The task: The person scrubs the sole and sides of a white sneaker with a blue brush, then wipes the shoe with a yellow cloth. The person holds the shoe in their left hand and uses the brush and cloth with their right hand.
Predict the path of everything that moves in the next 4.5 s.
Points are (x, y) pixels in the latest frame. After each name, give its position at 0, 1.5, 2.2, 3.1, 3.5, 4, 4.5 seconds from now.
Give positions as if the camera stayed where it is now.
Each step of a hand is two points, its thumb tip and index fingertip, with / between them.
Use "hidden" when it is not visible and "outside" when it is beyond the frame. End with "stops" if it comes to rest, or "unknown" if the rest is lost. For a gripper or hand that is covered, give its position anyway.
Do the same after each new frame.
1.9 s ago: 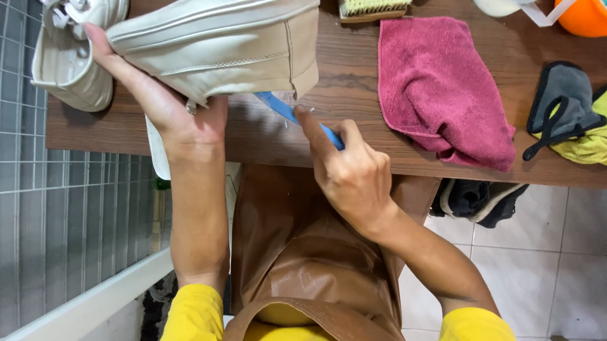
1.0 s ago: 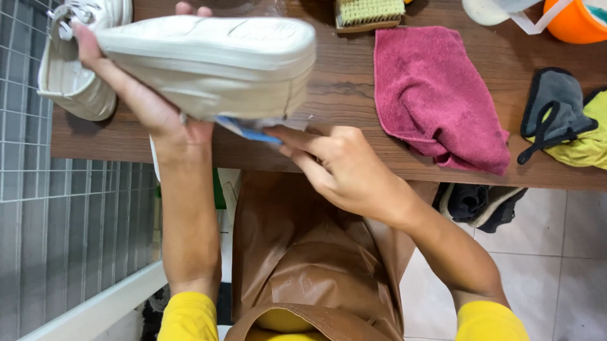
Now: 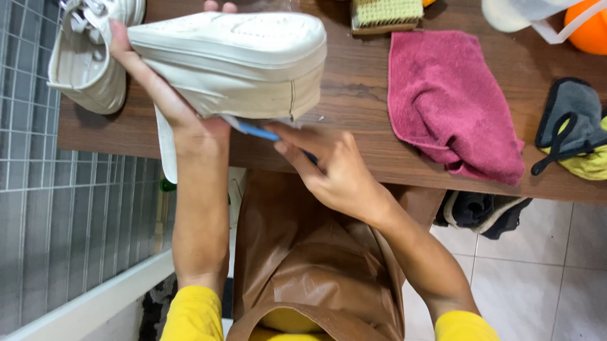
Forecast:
white sneaker: (232, 62) (231, 56) (235, 51) (248, 61) (198, 59) (234, 69) (194, 48)
blue long-handled brush: (261, 133) hidden (251, 117) (281, 134) (295, 142) (271, 138) (246, 135)
left hand: (111, 29)/(206, 3) (74, 25)/outside (87, 16)/outside (80, 29)/outside (12, 32)/outside (54, 44)/outside (34, 21)/outside
right hand: (280, 145)/(264, 124) (280, 152)/(254, 129) (280, 141)/(260, 123) (256, 131)/(241, 112) (280, 142)/(290, 154) (261, 140)/(247, 112) (267, 155)/(244, 164)

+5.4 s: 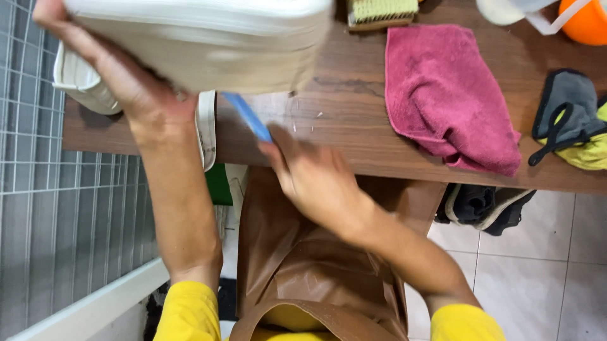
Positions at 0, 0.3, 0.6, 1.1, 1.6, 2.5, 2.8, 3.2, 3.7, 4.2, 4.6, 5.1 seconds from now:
white sneaker: (204, 38) (210, 43) (231, 55) (240, 63) (204, 53) (199, 55) (215, 55) (165, 42) (101, 51) (106, 54) (123, 45) (191, 20)
blue long-handled brush: (247, 116) (249, 117) (233, 116) (244, 133) (236, 137) (218, 145) (225, 145) (227, 116) outside outside (277, 3) (297, 100)
left hand: (41, 34)/outside (45, 49)/outside (49, 49)/outside (63, 60)/outside (28, 48)/(93, 41) (28, 70)/outside (53, 63)/outside (14, 25)/(55, 19) outside/(20, 49) outside outside/(44, 57) (115, 72)/(167, 29)
right hand: (266, 149)/(269, 129) (262, 150)/(267, 106) (257, 146)/(239, 109) (254, 152)/(239, 119) (264, 188)/(255, 153) (241, 186)/(227, 148) (244, 180)/(229, 151) (266, 169)/(252, 136) (291, 9)/outside outside outside/(279, 8) (341, 181)/(327, 148)

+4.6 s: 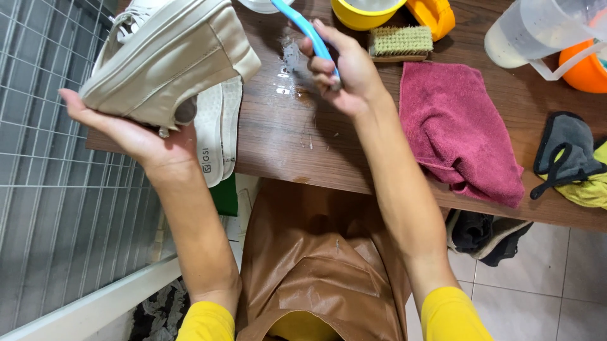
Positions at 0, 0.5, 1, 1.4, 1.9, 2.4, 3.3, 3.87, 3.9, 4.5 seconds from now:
white sneaker: (169, 62) (228, 43) (256, 56) (255, 48) (271, 81) (252, 44) (258, 49) (279, 63) (270, 57) (280, 69)
blue long-handled brush: (308, 33) (324, 122) (295, 118) (284, 118) (283, 117) (281, 116) (290, 125) (284, 135) (285, 140) (274, 144)
left hand: (62, 101)/(92, 67) (156, 84)/(204, 49) (194, 76)/(244, 53) (174, 48)/(229, 25) (175, 53)/(235, 31) (152, 16)/(187, 8) (152, 25)/(194, 0) (163, 26)/(227, 7) (149, 21)/outside (166, 39)/(247, 23)
right hand: (316, 24)/(310, 38) (362, 201)/(348, 169) (331, 158)/(316, 149) (321, 169)/(313, 165) (301, 138)/(297, 139) (311, 168)/(310, 161) (312, 171)/(313, 145) (303, 177)/(296, 156) (304, 185)/(296, 167) (288, 184)/(282, 151)

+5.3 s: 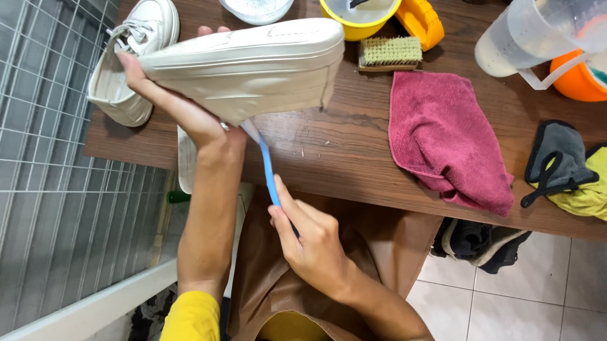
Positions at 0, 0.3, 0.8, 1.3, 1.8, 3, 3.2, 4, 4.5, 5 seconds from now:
white sneaker: (247, 68) (244, 66) (221, 57) (255, 91) (273, 107) (262, 102) (244, 85) (249, 88) (258, 105) (168, 62)
blue long-handled brush: (267, 163) (264, 165) (261, 165) (262, 153) (274, 158) (262, 161) (262, 164) (282, 153) (301, 140) (320, 127)
left hand: (119, 61)/(196, 30) (120, 66)/(198, 31) (90, 65)/(175, 28) (134, 58)/(221, 40) (162, 56)/(235, 41) (137, 54)/(204, 45) (124, 44)/(181, 30) (130, 59)/(196, 30) (144, 64)/(236, 53) (79, 59)/(138, 23)
right hand: (274, 212)/(276, 178) (269, 216)/(273, 185) (270, 227)/(276, 198) (276, 185)/(273, 152) (276, 173)/(271, 147) (272, 179)/(264, 154) (278, 188)/(283, 221) (296, 167)/(289, 163) (303, 166)/(304, 175) (342, 178)/(333, 161)

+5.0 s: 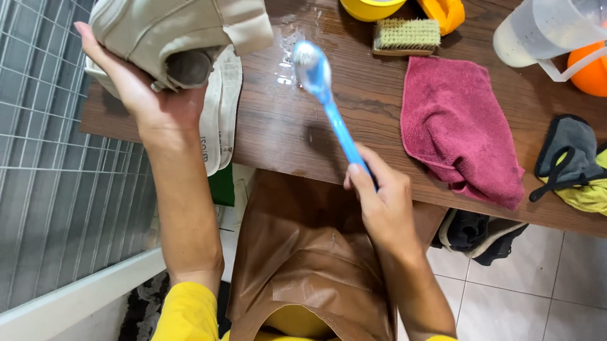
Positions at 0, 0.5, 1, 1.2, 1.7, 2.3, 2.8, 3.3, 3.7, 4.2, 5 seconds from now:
white sneaker: (175, 33) (158, 36) (190, 29) (214, 28) (243, 35) (326, 66) (348, 76) (340, 104) (330, 100) (318, 101) (292, 77)
blue long-handled brush: (332, 112) (304, 5) outside outside outside stops
yellow and gray cloth: (572, 163) (572, 163) (572, 163) (572, 163) outside (322, 206) (315, 156) (289, 177) (280, 174) (274, 177) (269, 162)
left hand: (79, 23)/outside (52, 49)/outside (110, 35)/outside (139, 34)/(178, 7) (177, 53)/(222, 19) (227, 65)/(243, 35) (225, 17)/(286, 18) (259, 39)/(313, 16) (276, 43)/(306, 16) (248, 33)/(293, 12) (174, 41)/(229, 21)
right hand: (355, 165)/(345, 148) (312, 27)/(317, 23) outside outside/(337, 6) (595, 184)/outside (365, 230)/(360, 200) (343, 156)/(340, 144) (318, 153)/(321, 136) (305, 163)/(308, 139) (300, 178)/(303, 144) (305, 150)/(303, 130)

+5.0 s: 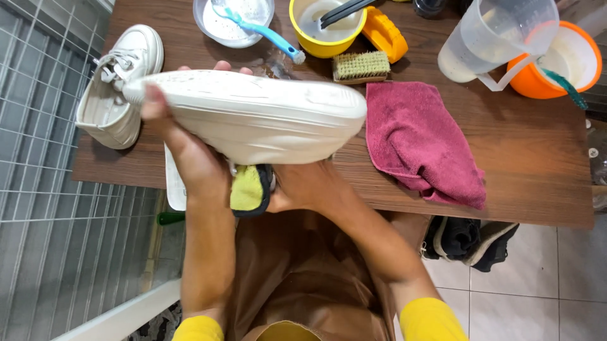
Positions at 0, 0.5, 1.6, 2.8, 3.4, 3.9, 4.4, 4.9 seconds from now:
white sneaker: (251, 112) (237, 108) (248, 91) (250, 97) (221, 104) (244, 121) (254, 122) (294, 189)
yellow and gray cloth: (250, 189) (268, 160) (291, 148) (317, 179) (322, 129) (548, 149) (460, 144) (460, 144)
left hand: (145, 94)/(194, 73) (170, 90)/(208, 79) (220, 95)/(249, 122) (223, 123)/(235, 103) (185, 116)/(231, 127) (222, 147)/(278, 147) (222, 147)/(273, 129) (248, 191)/(266, 185)
right hand: (283, 175)/(278, 156) (287, 137)/(277, 139) (294, 163)/(284, 162) (315, 189)/(317, 188) (332, 170)/(324, 145) (525, 201)/(579, 162) (348, 239)/(353, 201) (244, 213)/(265, 208)

